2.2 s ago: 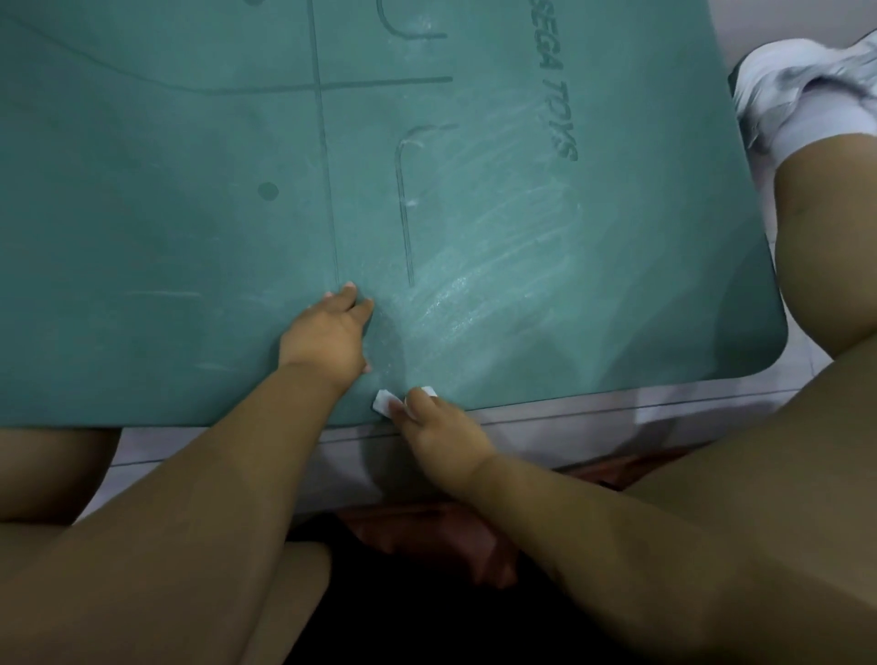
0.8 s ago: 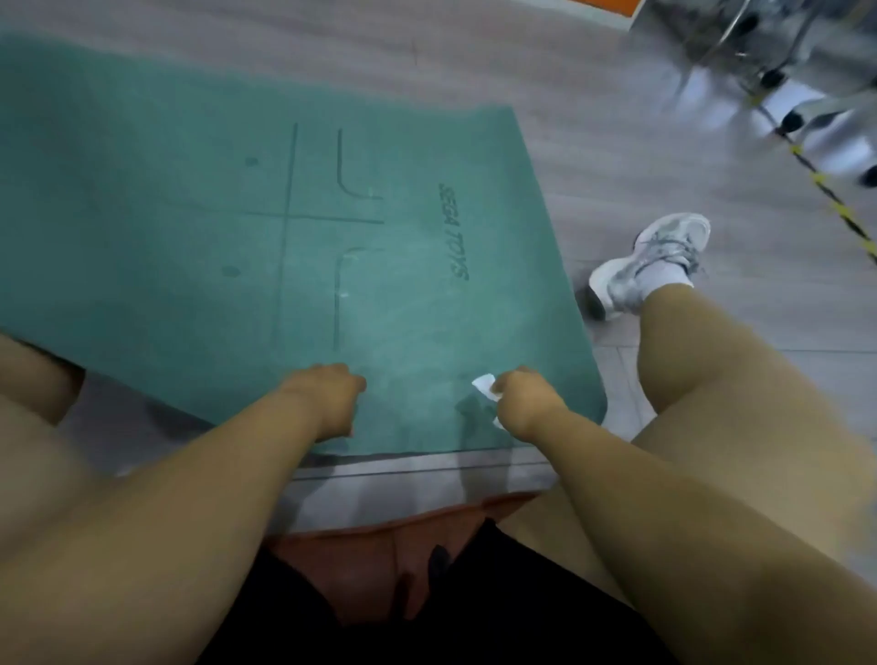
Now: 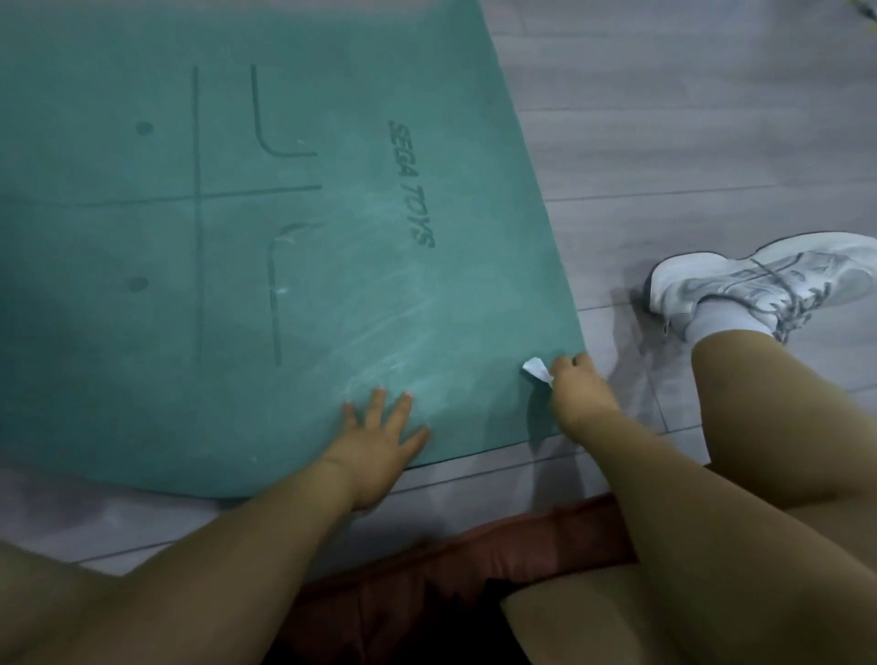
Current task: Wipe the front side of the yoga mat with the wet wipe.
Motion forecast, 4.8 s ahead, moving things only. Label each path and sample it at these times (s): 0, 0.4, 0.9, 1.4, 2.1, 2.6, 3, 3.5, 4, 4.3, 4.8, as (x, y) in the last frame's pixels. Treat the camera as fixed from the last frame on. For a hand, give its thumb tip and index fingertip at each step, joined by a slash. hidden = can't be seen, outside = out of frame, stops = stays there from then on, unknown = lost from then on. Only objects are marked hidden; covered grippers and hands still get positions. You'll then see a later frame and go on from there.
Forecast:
green yoga mat: (267, 233) (227, 224) (224, 240) (241, 258) (262, 253) (272, 257) (276, 248) (283, 236) (291, 228) (293, 222) (292, 217)
white wet wipe: (540, 372) (494, 363) (423, 375) (521, 369) (466, 339) (480, 301) (510, 279) (465, 250) (381, 272) (466, 212) (475, 192)
left hand: (381, 461)/(424, 417) (321, 415)/(375, 394) (267, 437)/(288, 388) (307, 400)/(298, 370) (327, 377)/(320, 352) (310, 343)/(305, 316) (305, 320)/(295, 316) (296, 287)/(280, 260) (286, 265)/(276, 250) (288, 252)/(279, 231) (265, 239)/(267, 233)
right hand: (568, 387)/(563, 372) (517, 382)/(514, 360) (424, 415)/(430, 381) (518, 391)/(532, 374) (460, 376)/(474, 350) (472, 322)/(486, 304) (514, 292)/(520, 278) (474, 265)/(477, 248) (412, 283)/(407, 270) (467, 232)/(477, 219) (481, 207)/(490, 196)

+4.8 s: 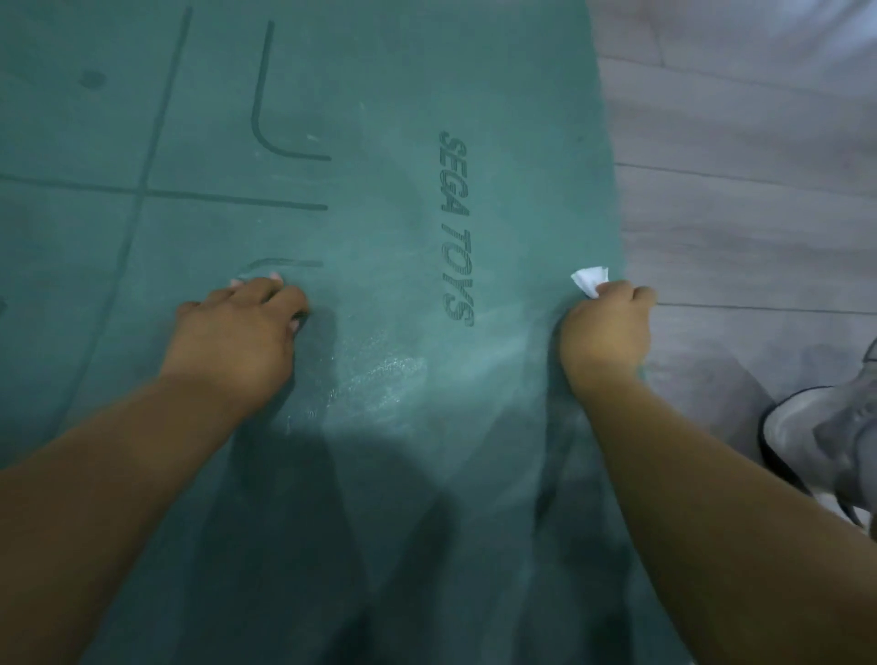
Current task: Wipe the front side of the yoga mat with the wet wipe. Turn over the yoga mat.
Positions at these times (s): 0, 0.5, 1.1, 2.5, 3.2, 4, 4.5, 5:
green yoga mat: (329, 288) (325, 279) (315, 273) (102, 332) outside hidden hidden (387, 348)
white wet wipe: (591, 282) (567, 223) (568, 248) (578, 620) outside (835, 580) outside outside
left hand: (284, 321)/(288, 307) (290, 306)/(288, 276) (268, 309)/(243, 290) outside/(266, 606) outside outside/(324, 642) outside/(526, 623) outside/(817, 644)
right hand: (599, 308)/(611, 292) (560, 248)/(566, 231) (560, 272)/(575, 255) outside/(598, 632) outside outside outside outside

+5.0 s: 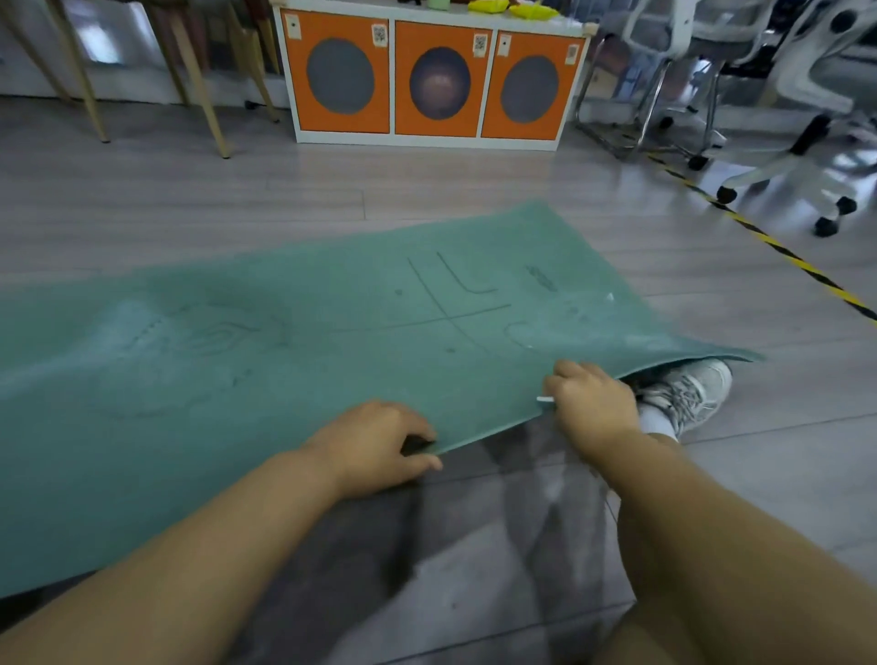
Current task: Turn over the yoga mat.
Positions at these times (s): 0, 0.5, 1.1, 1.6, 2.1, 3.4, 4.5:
green yoga mat: (295, 350) (308, 383) (283, 391) (325, 351) (280, 378) (292, 389) (340, 381)
white wet wipe: (545, 399) (449, 504) hidden hidden (325, 567) (314, 645) (461, 496)
left hand: (443, 454)/(437, 427) (350, 533)/(346, 504) (282, 635)/(307, 538) (326, 548)/(329, 508) (164, 650)/(180, 586) outside/(128, 608) (196, 653)/(260, 570)
right hand: (559, 409)/(558, 401) (465, 496)/(452, 479) (475, 481)/(469, 482) (430, 511)/(426, 494) (341, 561)/(327, 542) outside/(351, 647) (476, 492)/(469, 489)

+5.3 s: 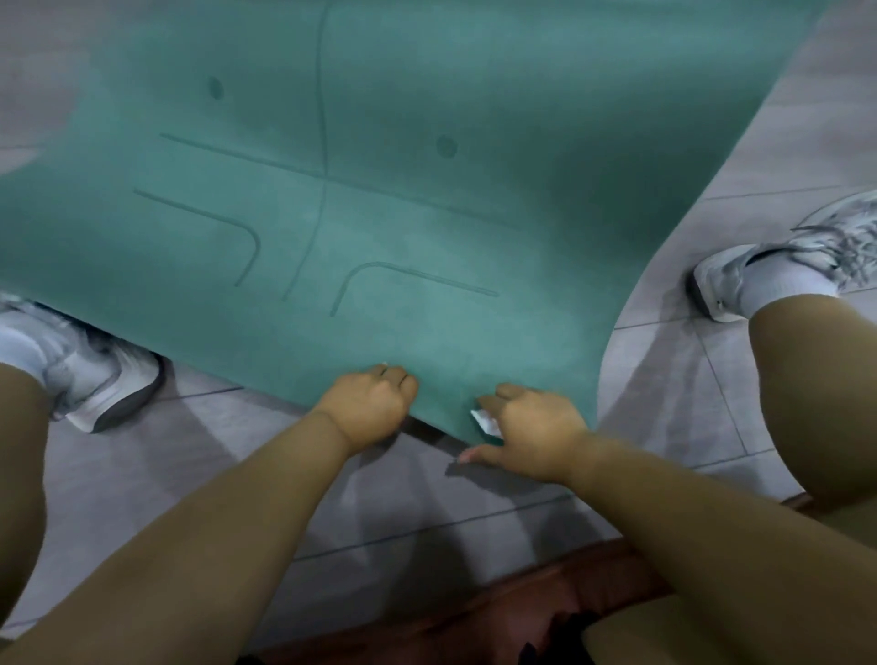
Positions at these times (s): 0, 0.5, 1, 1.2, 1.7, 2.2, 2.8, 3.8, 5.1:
green yoga mat: (411, 178) (430, 152) (479, 140) (496, 121) (580, 99) (644, 149) (593, 206) (582, 238) (559, 248)
white wet wipe: (486, 422) (576, 348) (555, 355) (572, 337) (750, 290) (741, 352) (697, 346) (518, 439) (445, 429)
left hand: (385, 408)/(382, 410) (313, 325)/(341, 296) (382, 347)/(396, 334) (337, 347)/(367, 319) (471, 347)/(491, 315) (606, 422)/(597, 364) (486, 423)/(523, 363) (431, 407)/(430, 347) (352, 397)/(364, 379)
right hand: (458, 450)/(481, 410) (588, 341)/(582, 337) (589, 407)/(582, 386) (607, 398)/(602, 374) (793, 320)/(769, 316) (770, 358)/(754, 348) (705, 343)/(713, 334) (538, 474)/(521, 441) (465, 449)/(465, 427)

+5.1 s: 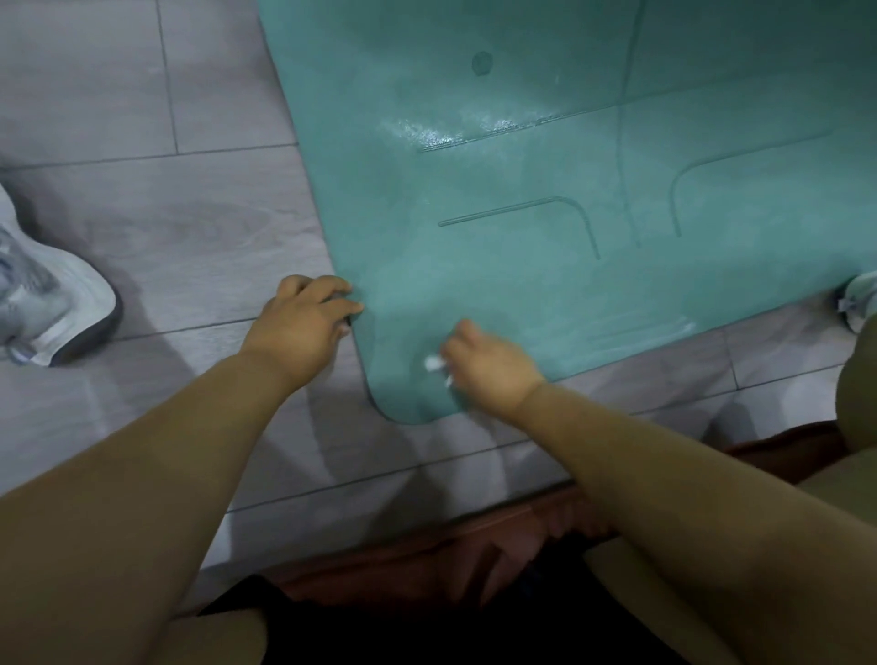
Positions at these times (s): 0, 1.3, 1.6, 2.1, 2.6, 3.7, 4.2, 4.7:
green yoga mat: (575, 165) (562, 147) (568, 153) (556, 145) (546, 137) (531, 139) (530, 135) (537, 128)
white wet wipe: (438, 367) (509, 265) (631, 255) (634, 212) (607, 176) (529, 166) (469, 191) (594, 152)
left hand: (337, 334)/(350, 315) (388, 258)/(378, 245) (413, 240)/(404, 231) (403, 231)/(390, 193) (382, 205)/(361, 158) (326, 204)/(319, 178) (321, 183)/(323, 163) (356, 175)/(351, 137)
right hand: (459, 388)/(460, 366) (512, 276)/(513, 272) (631, 264)/(634, 265) (631, 215)/(651, 211) (601, 186)/(622, 179) (533, 177)/(539, 169) (479, 201)/(475, 203) (597, 164)/(608, 154)

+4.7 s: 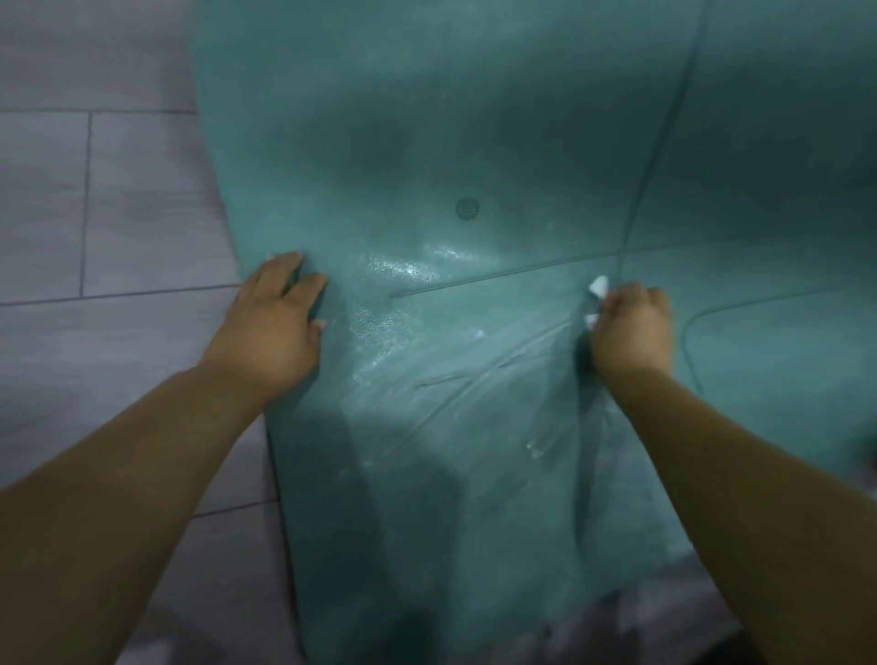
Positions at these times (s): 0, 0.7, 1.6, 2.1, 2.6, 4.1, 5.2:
green yoga mat: (534, 274) (526, 265) (509, 252) (484, 248) (478, 267) (502, 226) (539, 317)
white wet wipe: (598, 293) (585, 251) (272, 388) (270, 350) (262, 452) (352, 209) (391, 415)
left hand: (313, 321)/(312, 275) (309, 312)/(268, 252) (244, 312)/(233, 266) (243, 284)/(245, 238) (241, 281)/(246, 243) (258, 269)/(248, 232) (260, 347)/(298, 325)
right hand: (602, 308)/(614, 296) (587, 259)/(604, 247) (316, 399)/(306, 384) (305, 358)/(292, 348) (282, 441)/(272, 448) (373, 227)/(368, 200) (311, 475)/(393, 414)

